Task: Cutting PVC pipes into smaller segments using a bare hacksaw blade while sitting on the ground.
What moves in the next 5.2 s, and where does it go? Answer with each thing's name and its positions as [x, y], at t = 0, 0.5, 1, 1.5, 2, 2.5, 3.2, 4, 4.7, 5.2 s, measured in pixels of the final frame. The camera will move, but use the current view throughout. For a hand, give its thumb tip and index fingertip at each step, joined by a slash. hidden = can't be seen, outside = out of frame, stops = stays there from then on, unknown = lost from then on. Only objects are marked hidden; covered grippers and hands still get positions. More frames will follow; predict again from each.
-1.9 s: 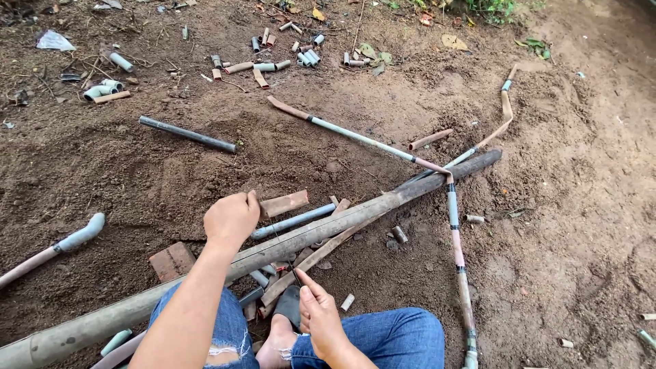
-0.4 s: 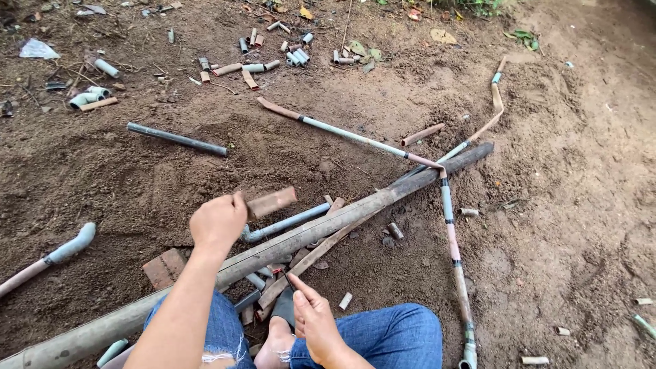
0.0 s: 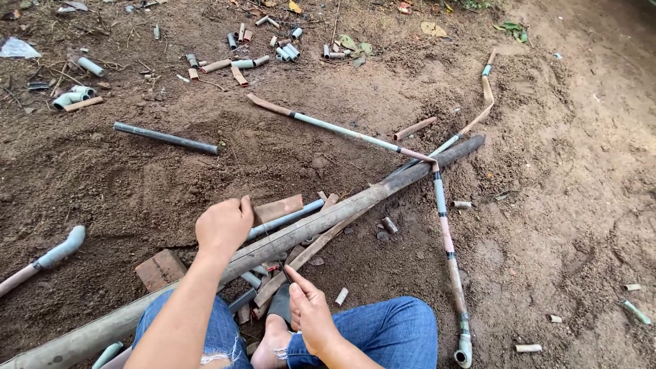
short brownish PVC pipe piece: [270, 211] [255, 202] [265, 204] [266, 208] [260, 200] [278, 207] [265, 203] [273, 213] [264, 206] [275, 220]
bare hacksaw blade: [265, 232] [262, 235] [265, 233] [265, 235] [266, 240] [280, 234] [270, 236] stops
right hand: [293, 286]/[287, 268] [292, 289]/[285, 272] [293, 291]/[287, 272] [291, 292]/[285, 273] [296, 290]/[290, 272] [306, 285]/[299, 267] [302, 288]/[295, 270] [295, 289]/[288, 272] stops

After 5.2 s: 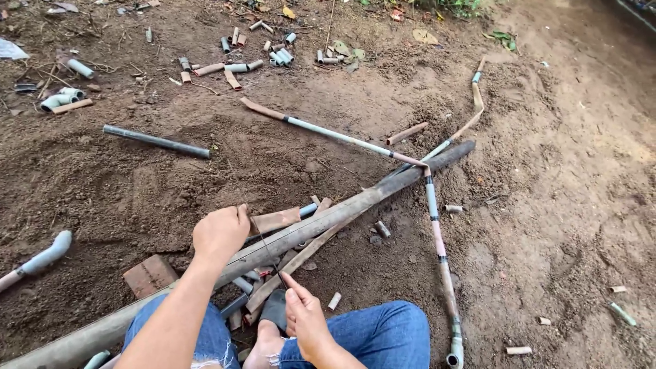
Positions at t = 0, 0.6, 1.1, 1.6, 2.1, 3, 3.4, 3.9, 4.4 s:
short brownish PVC pipe piece: [269, 222] [267, 220] [258, 213] [272, 222] [258, 214] [256, 212] [269, 222] [259, 209] [260, 208]
left hand: [242, 208]/[235, 228] [238, 206]/[232, 224] [231, 202]/[228, 225] [241, 204]/[236, 228] [230, 203]/[225, 222] [228, 199]/[225, 221] [239, 203]/[232, 225] [232, 197]/[229, 221] [229, 194]/[226, 219]

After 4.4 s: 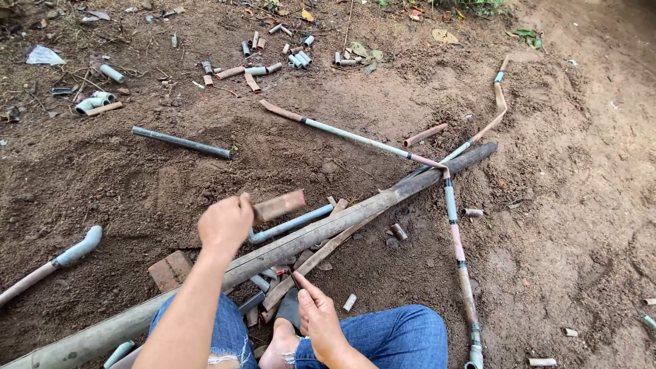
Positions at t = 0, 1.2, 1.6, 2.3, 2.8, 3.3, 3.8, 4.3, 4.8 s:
short brownish PVC pipe piece: [273, 208] [284, 218] [273, 208] [273, 210] [277, 208] [285, 224] [289, 221] [268, 208] [276, 205]
left hand: [243, 194]/[240, 219] [253, 198]/[248, 222] [246, 196]/[244, 219] [247, 197]/[243, 216] [248, 194]/[244, 214] [258, 205]/[250, 224] [264, 212]/[258, 221] [249, 225]/[245, 211] [255, 219]/[251, 202]
right hand: [301, 292]/[295, 275] [303, 291]/[297, 272] [303, 291]/[297, 273] [303, 291]/[297, 274] [303, 289]/[297, 272] [301, 290]/[296, 274] [307, 287]/[301, 270] [312, 289]/[306, 273] [306, 295]/[295, 289]

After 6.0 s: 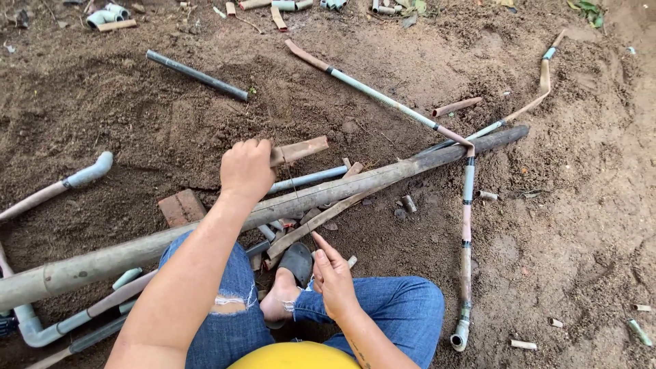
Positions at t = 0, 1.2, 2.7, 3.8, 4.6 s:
short brownish PVC pipe piece: [291, 152] [284, 143] [287, 145] [284, 141] [281, 140]
left hand: [269, 162]/[264, 153] [257, 160]/[260, 143] [273, 158]/[266, 136] [270, 156]/[261, 137] [269, 153]/[259, 135]

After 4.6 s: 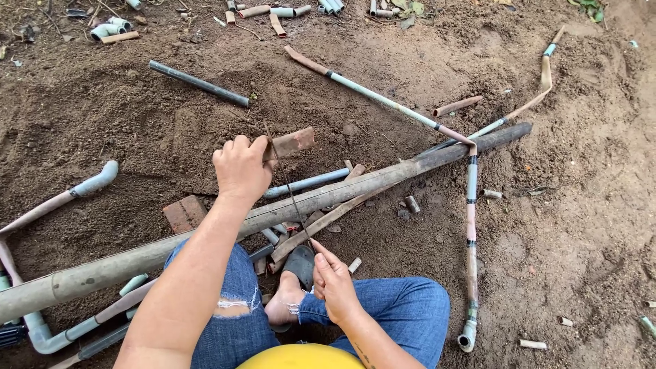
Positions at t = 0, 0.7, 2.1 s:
short brownish PVC pipe piece: [283, 146] [290, 153] [294, 154]

